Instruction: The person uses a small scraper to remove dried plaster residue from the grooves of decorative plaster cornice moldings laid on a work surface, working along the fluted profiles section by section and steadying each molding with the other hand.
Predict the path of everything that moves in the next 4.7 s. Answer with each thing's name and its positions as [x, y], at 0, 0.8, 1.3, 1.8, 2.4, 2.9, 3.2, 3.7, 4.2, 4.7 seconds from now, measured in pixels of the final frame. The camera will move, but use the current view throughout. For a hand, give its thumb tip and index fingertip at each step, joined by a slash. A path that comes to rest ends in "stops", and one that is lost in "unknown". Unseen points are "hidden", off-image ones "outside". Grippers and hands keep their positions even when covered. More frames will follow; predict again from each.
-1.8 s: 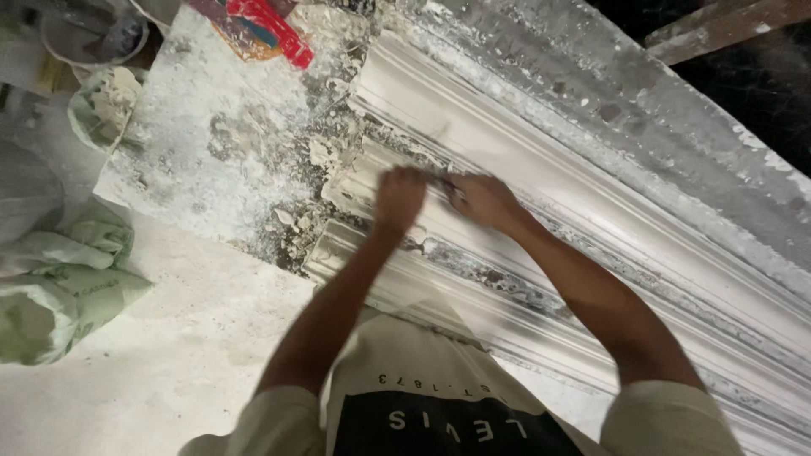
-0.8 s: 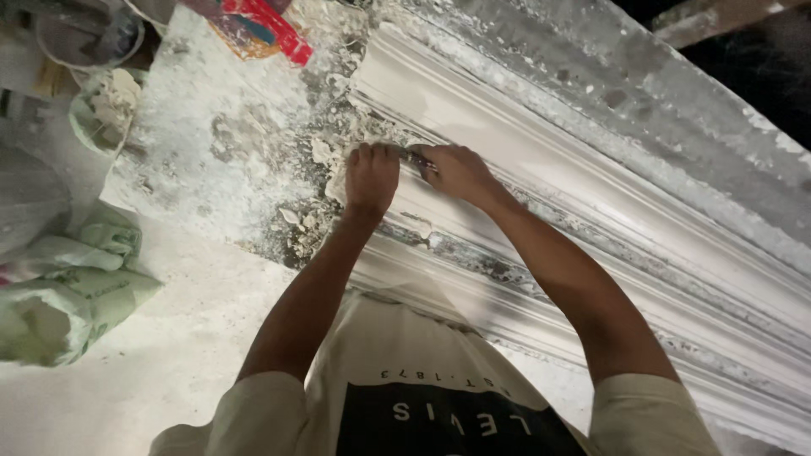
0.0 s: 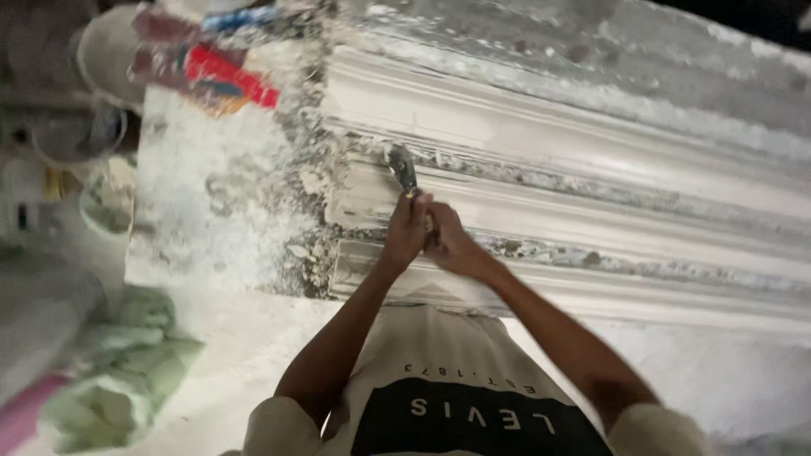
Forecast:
small metal scraper with purple handle: [408, 184] [455, 179] [497, 183] [558, 198] [637, 209] [657, 214] [672, 216] [732, 225] outside outside
left hand: [422, 198]/[421, 191] [431, 176]/[450, 170] [476, 178]/[489, 174] [538, 196]/[546, 190] [619, 201]/[632, 195] [641, 211]/[659, 205] [651, 212]/[664, 205] [713, 223]/[720, 217] outside outside
right hand: [425, 242]/[424, 204] [588, 260]/[615, 247] [590, 259]/[618, 246] [591, 261]/[619, 248] [693, 287]/[717, 276] [749, 285]/[769, 271] [757, 285]/[777, 270] [753, 284]/[774, 268] [756, 285]/[773, 271] outside

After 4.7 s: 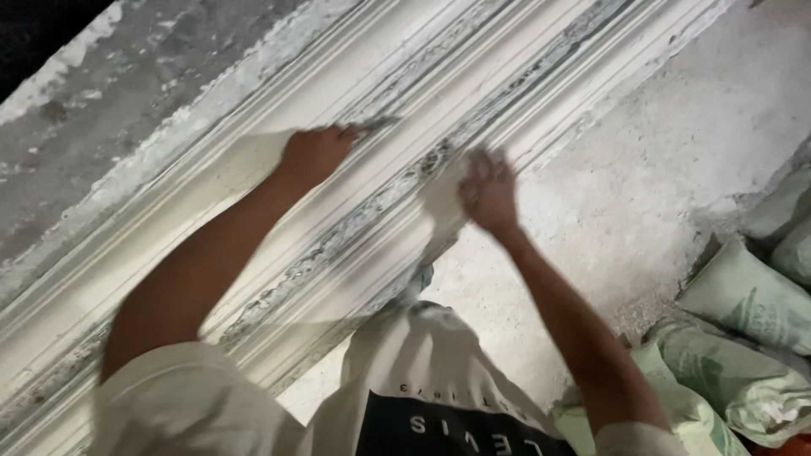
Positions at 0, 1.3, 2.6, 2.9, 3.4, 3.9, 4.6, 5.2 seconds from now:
small metal scraper with purple handle: [365, 128] outside outside outside outside outside [584, 3] [481, 286]
left hand: [349, 141]/[354, 127] outside outside outside outside outside [595, 18]/[570, 8] [510, 289]/[483, 295]
right hand: [459, 189]/[462, 182] outside outside outside outside outside outside [496, 168]/[483, 161]

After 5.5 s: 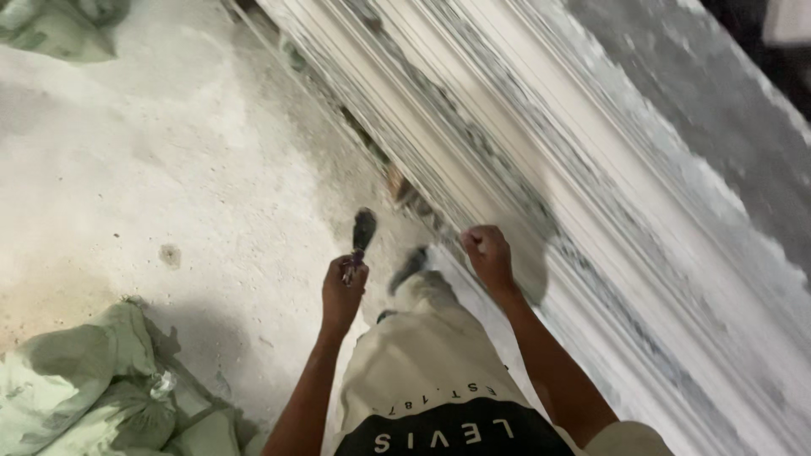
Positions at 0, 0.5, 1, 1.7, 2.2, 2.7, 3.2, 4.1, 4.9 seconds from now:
small metal scraper with purple handle: [360, 246] [313, 116] outside outside outside outside outside outside outside
left hand: [364, 267]/[354, 259] [328, 134]/[317, 135] [278, 13]/[278, 11] outside outside outside outside outside outside
right hand: [466, 235]/[470, 231] [403, 90]/[404, 78] outside outside outside outside outside outside outside

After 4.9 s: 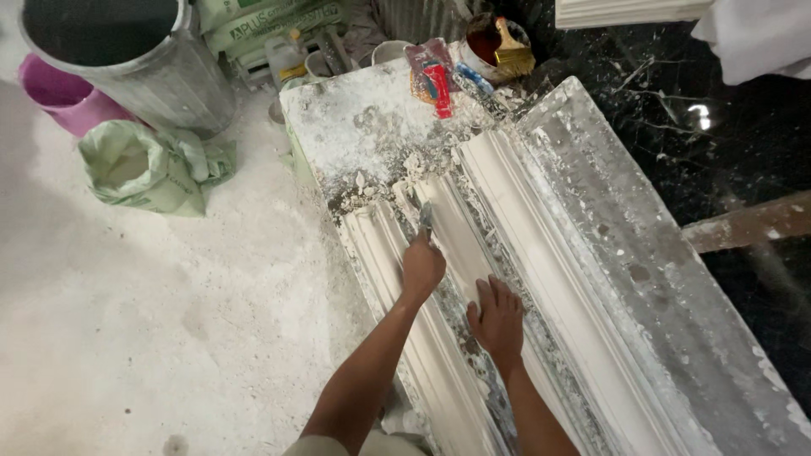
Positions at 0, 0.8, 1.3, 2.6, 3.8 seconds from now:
small metal scraper with purple handle: [426, 223] [388, 207] [363, 210] [350, 281] [445, 263]
left hand: [429, 235]/[421, 214] [386, 219]/[387, 213] [364, 233]/[350, 214] [351, 287]/[342, 273] [460, 288]/[437, 266]

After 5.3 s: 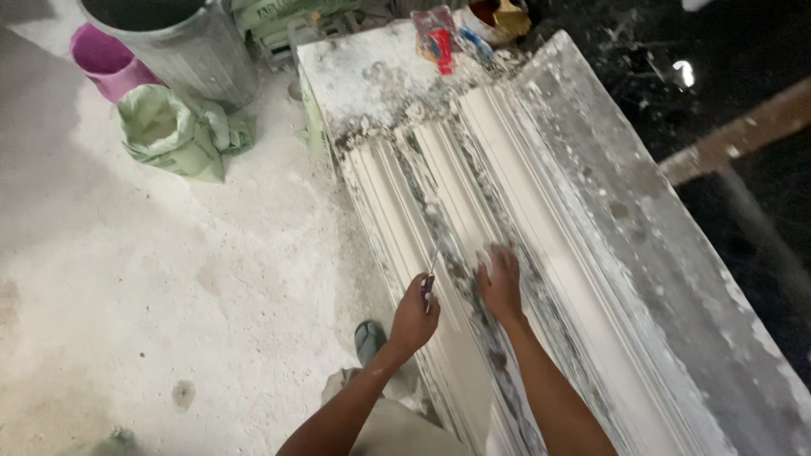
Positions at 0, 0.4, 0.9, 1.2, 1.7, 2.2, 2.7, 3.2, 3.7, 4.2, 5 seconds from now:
small metal scraper with purple handle: [431, 276] [464, 319] [480, 316] [473, 304] [475, 292] [485, 298] [469, 271] [459, 255] [451, 222] [457, 237] [452, 221]
left hand: [434, 297]/[425, 276] [461, 349]/[454, 337] [483, 339]/[472, 328] [474, 326]/[471, 318] [478, 320]/[464, 301] [485, 327]/[473, 306] [477, 308]/[459, 278] [477, 287]/[458, 259] [465, 262]/[454, 233] [465, 257]/[454, 233] [464, 250]/[455, 223]
right hand: [480, 261]/[486, 243] [508, 323]/[517, 301] [505, 321]/[515, 299] [506, 322]/[516, 300] [508, 324]/[519, 302] [505, 307]/[513, 282] [501, 313]/[511, 287] [500, 317]/[509, 291] stops

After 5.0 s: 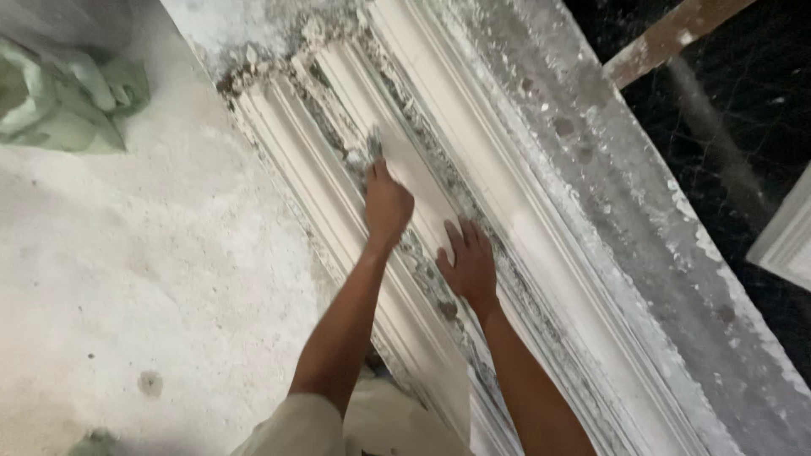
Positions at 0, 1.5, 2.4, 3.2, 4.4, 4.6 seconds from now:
small metal scraper with purple handle: [375, 151] [392, 213] [386, 207] [374, 184] [384, 210] [435, 289]
left hand: [394, 182]/[380, 152] [358, 206]/[369, 205] [348, 203]/[363, 201] [345, 184]/[361, 196] [354, 200]/[373, 210] [410, 293]/[410, 289]
right hand: [441, 250]/[449, 222] [472, 408]/[497, 415] [469, 404]/[495, 407] [471, 405]/[497, 408] [463, 403]/[489, 408] [462, 403]/[488, 407]

